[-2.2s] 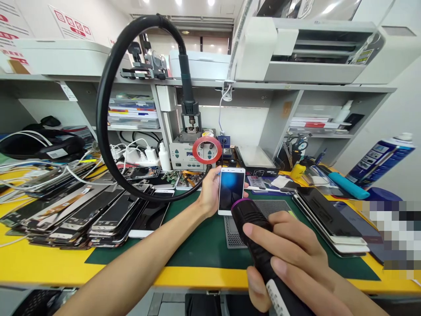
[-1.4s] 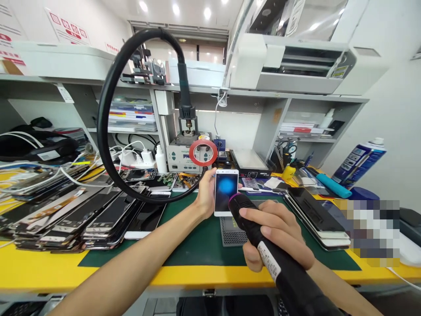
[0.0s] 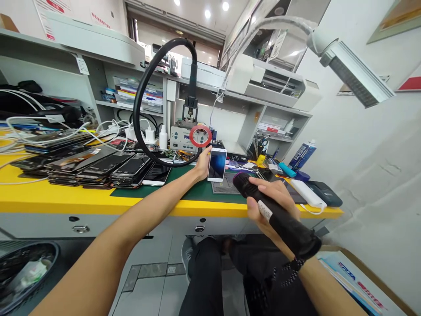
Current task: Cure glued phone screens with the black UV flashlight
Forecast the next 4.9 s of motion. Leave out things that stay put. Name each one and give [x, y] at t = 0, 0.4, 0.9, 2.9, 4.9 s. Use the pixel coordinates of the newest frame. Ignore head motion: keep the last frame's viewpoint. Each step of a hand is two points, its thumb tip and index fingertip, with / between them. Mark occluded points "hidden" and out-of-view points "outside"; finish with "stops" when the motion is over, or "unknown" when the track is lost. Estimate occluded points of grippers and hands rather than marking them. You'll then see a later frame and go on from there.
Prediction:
black UV flashlight: [274, 213] [281, 188] [257, 163] [236, 169] [235, 182]
right hand: [247, 196]/[258, 190] [252, 178]/[263, 170] [238, 155]/[245, 153] [227, 166]/[232, 168] [227, 178]/[225, 175]

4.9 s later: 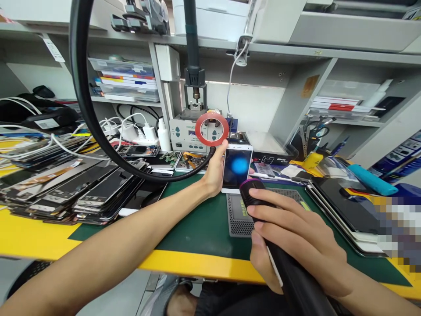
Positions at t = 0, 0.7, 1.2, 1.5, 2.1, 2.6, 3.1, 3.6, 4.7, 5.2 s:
black UV flashlight: [283, 256] [254, 263] [272, 264] [280, 262] [285, 253] [275, 250] [279, 253] [276, 258] [273, 282] [275, 276]
left hand: [227, 141]/[250, 153] [225, 142]/[252, 162] [225, 142]/[251, 160] [227, 142]/[252, 159] [228, 141]/[254, 160] [229, 141]/[255, 161] [228, 140]/[255, 160] [229, 141]/[254, 159] [226, 141]/[251, 159] [228, 141]/[250, 158]
right hand: [258, 230]/[256, 231] [249, 240]/[239, 244] [253, 238]/[247, 239] [261, 238]/[256, 240] [265, 228]/[262, 231] [257, 228]/[253, 230] [255, 228]/[256, 229] [248, 228]/[249, 229] [246, 247]/[248, 256] [249, 247]/[252, 244]

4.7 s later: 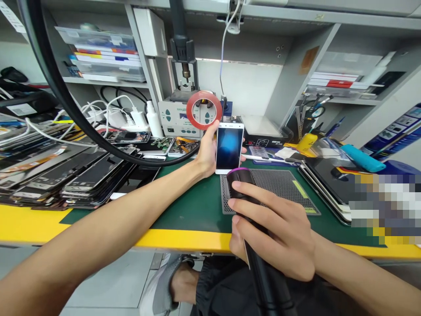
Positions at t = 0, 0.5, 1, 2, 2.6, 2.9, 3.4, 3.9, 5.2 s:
black UV flashlight: [260, 248] [263, 243] [264, 238] [256, 250] [255, 250] [255, 248] [261, 238] [260, 223] [262, 228]
right hand: [236, 219]/[237, 227] [239, 219]/[242, 217] [243, 214]/[243, 212] [234, 227]/[234, 228] [233, 229]/[233, 227] [232, 226]/[233, 223] [241, 211]/[240, 210] [240, 202]/[240, 202] [241, 208]/[236, 208]

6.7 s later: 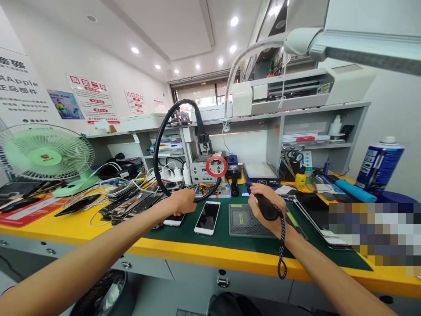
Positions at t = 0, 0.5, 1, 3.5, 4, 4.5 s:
black UV flashlight: [264, 204] [263, 207] [264, 204] [251, 222] [251, 223] [247, 236]
white smartphone: [175, 218] [187, 214] [175, 225] hidden hidden [230, 184]
left hand: [200, 209]/[191, 206] [191, 223]/[183, 221] [183, 226]/[180, 220] unknown
right hand: [255, 194]/[253, 197] [251, 199]/[252, 197] [254, 196]/[253, 194] [242, 210]/[238, 208] [241, 212]/[237, 211] [237, 223]/[234, 223]

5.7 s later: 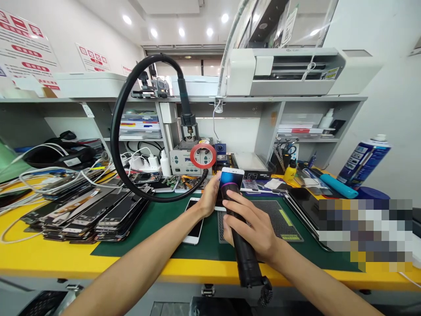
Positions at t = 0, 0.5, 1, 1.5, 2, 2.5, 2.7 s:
black UV flashlight: [241, 235] [246, 231] [247, 239] [242, 250] [248, 266] [261, 253] [282, 227]
white smartphone: [228, 187] [225, 185] [222, 183] [220, 181] [220, 182] [213, 179] [193, 180]
right hand: [226, 223]/[226, 221] [231, 220]/[230, 216] [231, 223]/[229, 221] [228, 235]/[223, 234] [231, 247]/[228, 248] [244, 234]/[242, 236] [256, 207]/[262, 205]

